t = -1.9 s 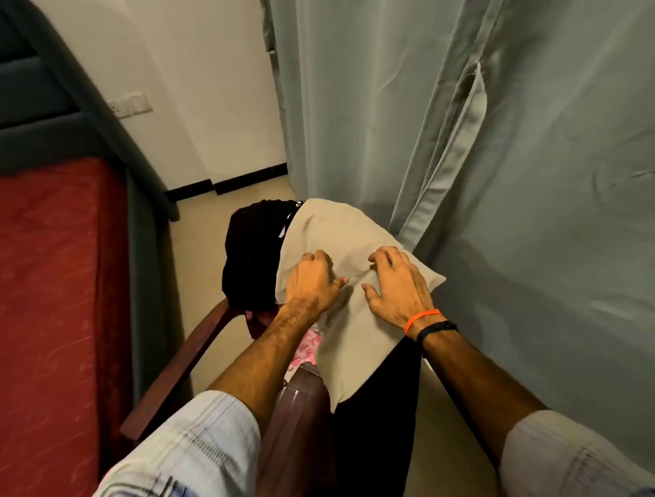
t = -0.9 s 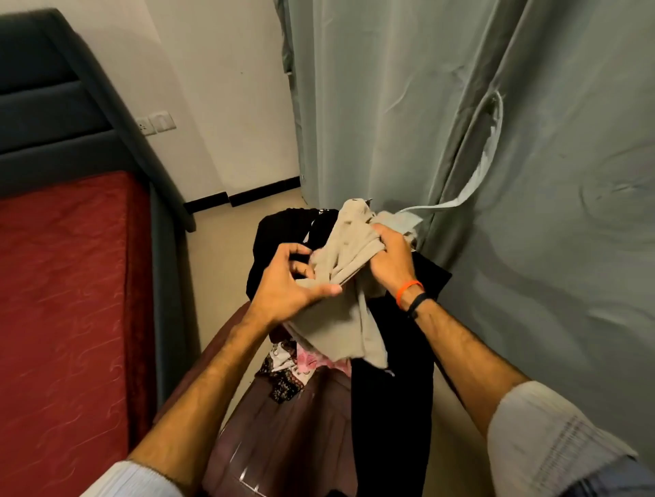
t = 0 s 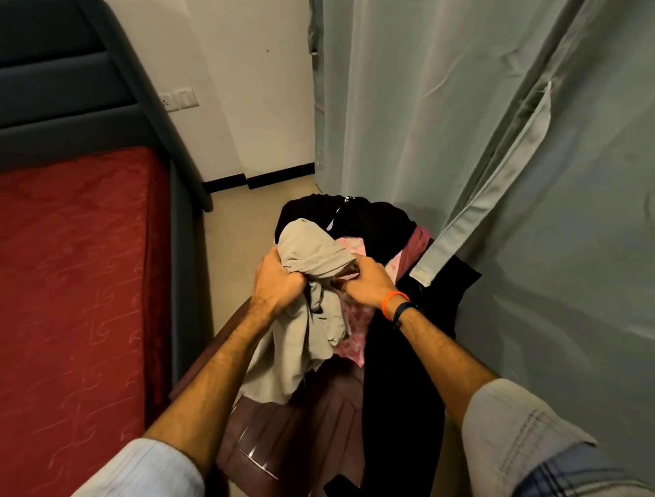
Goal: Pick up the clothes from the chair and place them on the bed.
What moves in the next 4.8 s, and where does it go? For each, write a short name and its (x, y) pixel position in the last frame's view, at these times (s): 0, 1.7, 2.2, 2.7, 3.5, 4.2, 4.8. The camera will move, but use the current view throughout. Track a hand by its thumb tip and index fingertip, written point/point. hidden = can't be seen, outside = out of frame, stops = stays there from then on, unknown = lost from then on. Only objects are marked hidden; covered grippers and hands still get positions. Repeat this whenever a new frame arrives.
beige garment: (304, 297) (235, 341) outside outside outside hidden hidden
small black garment: (343, 217) (232, 275) outside outside (45, 449) (45, 449) hidden
left hand: (311, 263)/(301, 248) (214, 312)/(201, 292) outside outside (21, 496)/(7, 487) (315, 295)/(306, 285) (304, 228)/(305, 228)
right hand: (334, 282)/(334, 266) (281, 283)/(269, 279) (15, 461)/outside outside (58, 471)/(46, 453) (346, 301)/(348, 290) (334, 255)/(341, 240)

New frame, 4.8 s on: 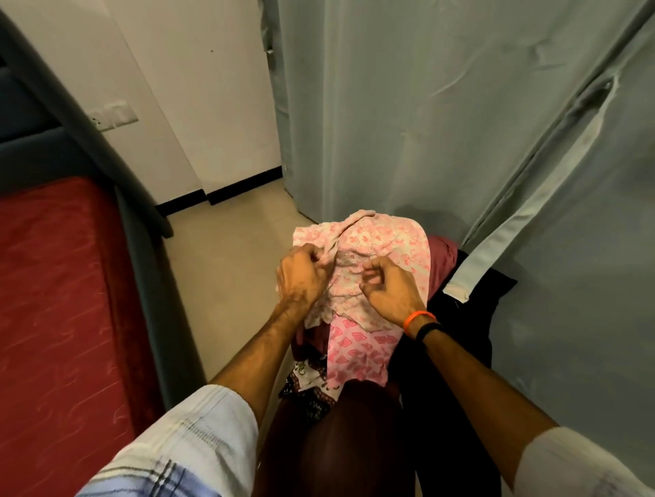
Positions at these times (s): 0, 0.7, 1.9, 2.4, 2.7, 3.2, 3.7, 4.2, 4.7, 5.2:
pale pink floral garment: (363, 261) (337, 295) (349, 307) (343, 333) (333, 344) (342, 334) (343, 332) (351, 328) (345, 346) (322, 434)
bright pink patterned garment: (358, 351) (358, 351) (362, 245) (345, 276) (348, 300) (349, 296) (349, 292) (356, 284) (348, 390) (372, 463)
maroon garment: (441, 258) (441, 258) (441, 258) (441, 258) (441, 258) (441, 258) (370, 263) (374, 258) (362, 273) (303, 336)
left hand: (319, 259)/(321, 259) (359, 339)/(329, 271) (348, 318)/(329, 241) (344, 341)/(333, 310) (326, 340)/(317, 304) (327, 329)/(319, 296) (328, 325)/(319, 292) (336, 322)/(320, 255) (354, 331)/(338, 283) (341, 453)/(301, 407)
right hand: (362, 286)/(365, 267) (347, 299)/(337, 293) (361, 277)/(362, 277) (383, 299)/(380, 293) (378, 282)/(378, 267) (380, 254)/(381, 255) (373, 263)/(371, 261) (368, 247)/(366, 247) (381, 317)/(357, 281) (357, 469)/(326, 404)

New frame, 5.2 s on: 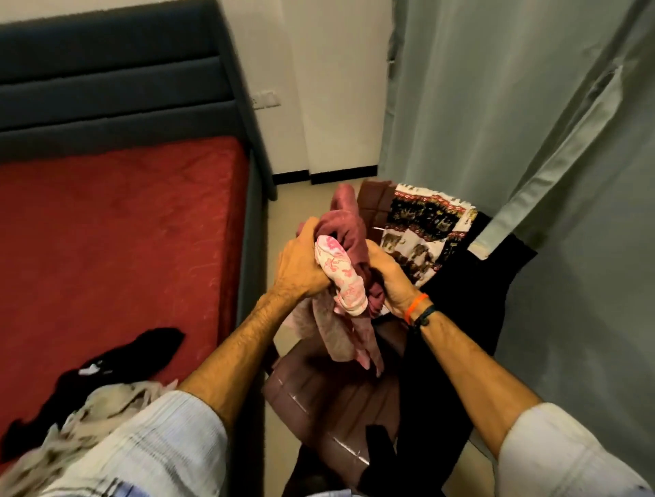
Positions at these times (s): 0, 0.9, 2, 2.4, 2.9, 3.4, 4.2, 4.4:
pale pink floral garment: (338, 287) outside outside stops
bright pink patterned garment: (366, 338) (113, 473) (173, 420) stops
maroon garment: (346, 225) (32, 313) (109, 394) stops
black and white elephant-print garment: (425, 234) (425, 234) (425, 234) (425, 234) (425, 234) (425, 222) (396, 222) (396, 238)
left hand: (343, 259)/(330, 230) outside (83, 418)/(64, 401) (275, 331)/(261, 314) (398, 248)/(392, 237) (433, 215)/(424, 214) (413, 214)/(397, 183) (399, 251)/(413, 202)
right hand: (348, 249)/(345, 247) outside (88, 410)/(98, 383) (295, 328)/(300, 308) (415, 251)/(423, 241) (436, 229)/(444, 220) (406, 222)/(401, 223) (411, 236)/(399, 220)

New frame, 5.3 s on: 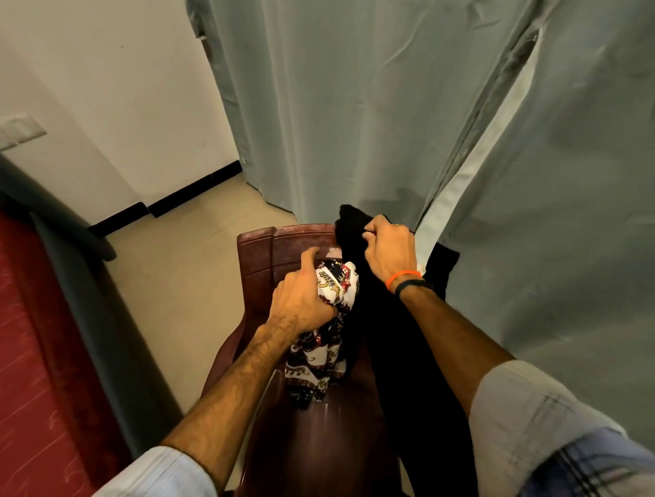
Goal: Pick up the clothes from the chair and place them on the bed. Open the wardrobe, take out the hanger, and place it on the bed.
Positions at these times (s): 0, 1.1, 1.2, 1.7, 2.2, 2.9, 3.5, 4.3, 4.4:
black and white elephant-print garment: (325, 318) (267, 398) (244, 425) outside hidden outside outside hidden hidden
black trousers: (404, 338) (355, 427) (354, 459) outside hidden outside outside hidden hidden
left hand: (335, 310)/(313, 246) (296, 458)/(255, 440) outside outside unknown
right hand: (374, 231)/(372, 228) (321, 399)/(316, 393) (309, 407)/(297, 400) outside unknown

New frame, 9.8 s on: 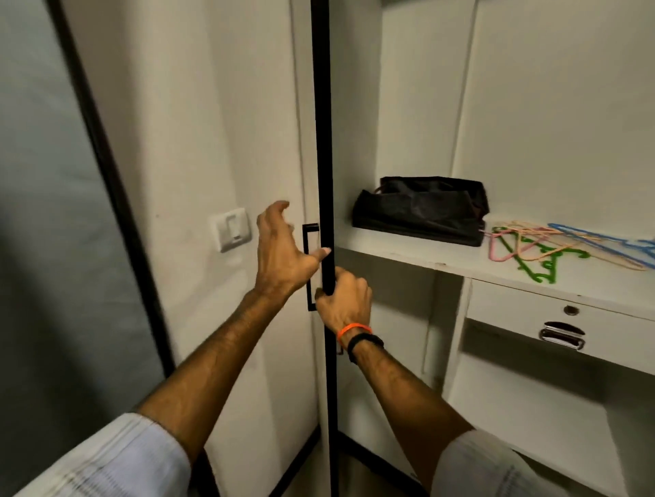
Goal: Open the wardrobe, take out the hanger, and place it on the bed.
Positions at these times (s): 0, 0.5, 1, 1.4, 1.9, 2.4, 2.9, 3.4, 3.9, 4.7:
plain light wood wardrobe door: (319, 241) (238, 233) (226, 220) (240, 209) (240, 209) (240, 209) hidden hidden hidden hidden
peach plastic hanger: (532, 244) (532, 244) (532, 244) (532, 244) (532, 244) (532, 244) (532, 244) (539, 240) (532, 231) (525, 232)
peach plastic hanger: (588, 249) (588, 249) (588, 249) (588, 249) (588, 249) (588, 249) (588, 249) (574, 239) (581, 239) (538, 233)
left hand: (332, 247)/(292, 201) (215, 250)/(223, 221) (160, 240)/(169, 209) (183, 248)/(185, 225) (377, 270)/(373, 255) (498, 264)/(489, 254) (517, 242)/(513, 236) (532, 235)/(517, 232) (525, 209)/(525, 218) (529, 208)/(531, 215)
right hand: (322, 292)/(321, 284) (211, 284)/(244, 260) (164, 272)/(203, 249) (181, 265)/(218, 253) (399, 283)/(413, 276) (529, 275)/(539, 269) (544, 247)/(551, 242) (561, 242)/(570, 238) (581, 245)/(588, 240) (552, 236)/(568, 244)

